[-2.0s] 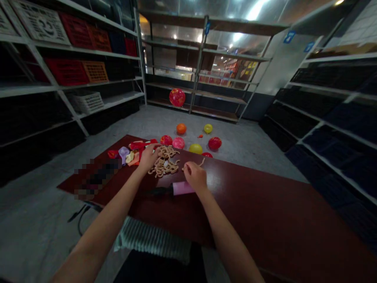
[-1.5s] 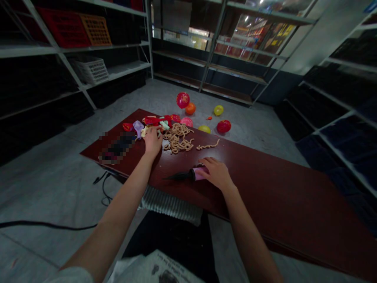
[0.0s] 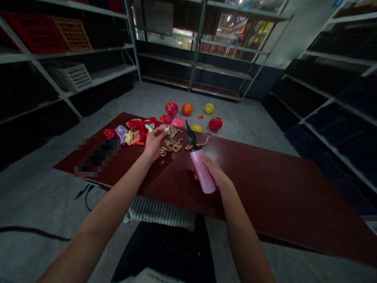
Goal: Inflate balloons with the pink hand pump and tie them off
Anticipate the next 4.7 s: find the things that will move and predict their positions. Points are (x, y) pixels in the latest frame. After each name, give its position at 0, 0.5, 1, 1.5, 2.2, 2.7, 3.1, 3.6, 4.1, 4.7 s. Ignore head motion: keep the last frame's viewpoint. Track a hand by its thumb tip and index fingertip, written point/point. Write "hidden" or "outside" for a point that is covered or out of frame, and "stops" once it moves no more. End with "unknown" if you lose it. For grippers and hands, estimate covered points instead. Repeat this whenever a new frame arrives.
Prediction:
pink hand pump: (201, 167) (198, 172) (198, 173) (199, 173) (199, 172) (199, 171) (197, 173) (198, 174) (184, 166) (185, 165)
pale green balloon: (169, 130) (177, 132) (176, 133) (179, 135) (180, 134) (183, 133) (178, 134) (181, 136) (162, 130) (152, 131)
left hand: (169, 131)/(166, 127) (175, 130)/(172, 126) (175, 131)/(172, 128) (180, 134)/(177, 131) (184, 135)/(175, 132) (179, 131)/(182, 137) (182, 133)/(188, 137) (180, 131)/(190, 135) (162, 123)/(164, 136) (158, 123)/(158, 136)
right hand: (200, 155)/(195, 160) (195, 160)/(189, 169) (194, 160)/(189, 169) (196, 158)/(188, 168) (196, 158)/(189, 167) (197, 157)/(190, 166) (195, 158)/(188, 168) (195, 159)/(187, 168) (188, 173)/(184, 159) (190, 171)/(184, 161)

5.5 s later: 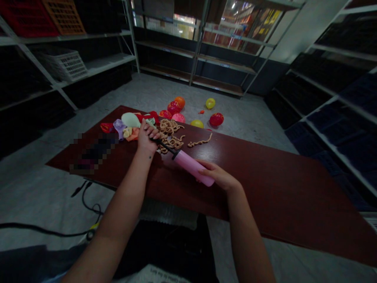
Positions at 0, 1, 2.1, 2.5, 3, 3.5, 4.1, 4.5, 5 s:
pink hand pump: (190, 165) (192, 163) (189, 162) (189, 161) (182, 154) (189, 153) (191, 154) (187, 154) (186, 154)
pale green balloon: (131, 120) (153, 124) (142, 124) (149, 126) (135, 125) (125, 128) (132, 130) (142, 131) (143, 131)
left hand: (143, 114)/(146, 130) (167, 126)/(166, 138) (156, 123)/(156, 136) (164, 125)/(162, 138) (149, 122)/(152, 135) (137, 119)/(144, 134) (147, 124)/(151, 137) (157, 128)/(160, 139) (159, 129)/(162, 140)
right hand: (197, 170)/(190, 161) (196, 166)/(191, 159) (194, 167)/(189, 158) (192, 164)/(189, 156) (192, 166)/(188, 148) (202, 162)/(199, 149) (201, 162)/(200, 150) (196, 163)/(196, 152) (196, 163)/(196, 153)

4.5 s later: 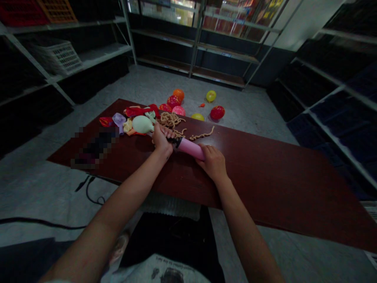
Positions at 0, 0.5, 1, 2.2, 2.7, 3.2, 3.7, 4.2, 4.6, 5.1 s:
pink hand pump: (188, 148) (188, 148) (189, 145) (189, 148) (185, 147) (193, 146) (194, 148) (185, 147) (188, 146) (198, 147)
pale green balloon: (143, 124) (144, 124) (130, 123) (145, 123) (136, 123) (118, 121) (133, 124) (138, 123) (129, 123) (121, 123)
left hand: (158, 121)/(161, 132) (160, 123)/(163, 134) (145, 115)/(150, 129) (162, 119)/(165, 132) (153, 117)/(157, 131) (138, 116)/(141, 128) (151, 116)/(154, 131) (156, 119)/(159, 131) (147, 119)/(149, 129) (141, 118)/(142, 129)
right hand: (198, 157)/(198, 145) (198, 157)/(198, 146) (201, 152)/(201, 141) (196, 155)/(201, 150) (194, 153)/(199, 148) (203, 151)/(207, 144) (201, 154)/(205, 148) (191, 154)/(199, 150) (195, 152)/(202, 146) (206, 152)/(210, 145)

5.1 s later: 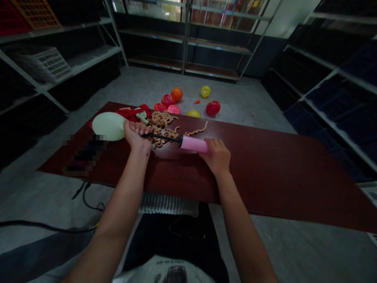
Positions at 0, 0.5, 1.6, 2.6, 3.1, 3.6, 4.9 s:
pink hand pump: (191, 144) (185, 146) (192, 142) (182, 145) (184, 143) (195, 143) (182, 144)
pale green balloon: (109, 127) (133, 121) (104, 125) (129, 122) (117, 123) (109, 124) (120, 122)
left hand: (130, 119)/(132, 130) (151, 117)/(155, 132) (126, 115)/(133, 130) (149, 116)/(153, 132) (140, 118)/(143, 130) (128, 117)/(133, 129) (143, 115)/(147, 131)
right hand: (200, 148)/(204, 141) (192, 152)/(198, 148) (204, 146)/(207, 139) (189, 153)/(196, 148) (194, 148)/(200, 143) (203, 146)/(207, 141) (191, 149)/(197, 144)

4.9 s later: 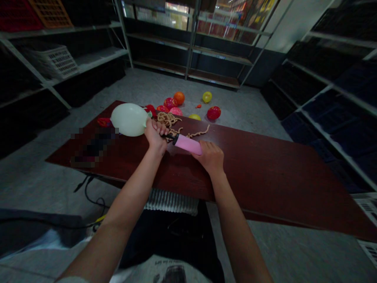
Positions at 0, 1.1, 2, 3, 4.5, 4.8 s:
pale green balloon: (130, 119) (140, 114) (115, 120) (134, 115) (134, 113) (129, 116)
left hand: (151, 114)/(154, 129) (159, 112)/(163, 129) (138, 112)/(142, 128) (156, 113)/(159, 129) stops

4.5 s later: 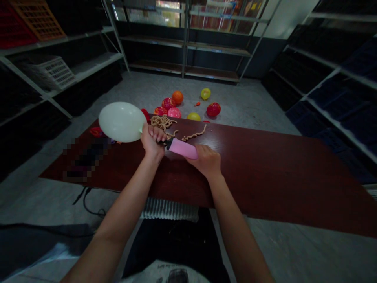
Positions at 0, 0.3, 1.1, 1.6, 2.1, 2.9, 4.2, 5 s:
pink hand pump: (180, 148) (184, 148) (193, 148) (186, 148) (189, 146) (189, 149) (187, 140) (185, 126)
pale green balloon: (122, 122) (118, 125) (110, 128) (127, 122) (112, 127) (105, 125) (78, 61) (137, 76)
left hand: (146, 118)/(151, 135) (144, 117)/(149, 135) (138, 119)/(145, 135) (150, 118)/(157, 136) (139, 119)/(145, 135) (135, 120)/(144, 135) (129, 76)/(133, 95) (165, 84)/(165, 100)
right hand: (187, 154)/(195, 150) (191, 153)/(198, 148) (202, 152)/(206, 146) (192, 153)/(199, 148) (199, 150)/(204, 144) (196, 154)/(202, 149) (190, 150)/(196, 141) (185, 138)/(191, 131)

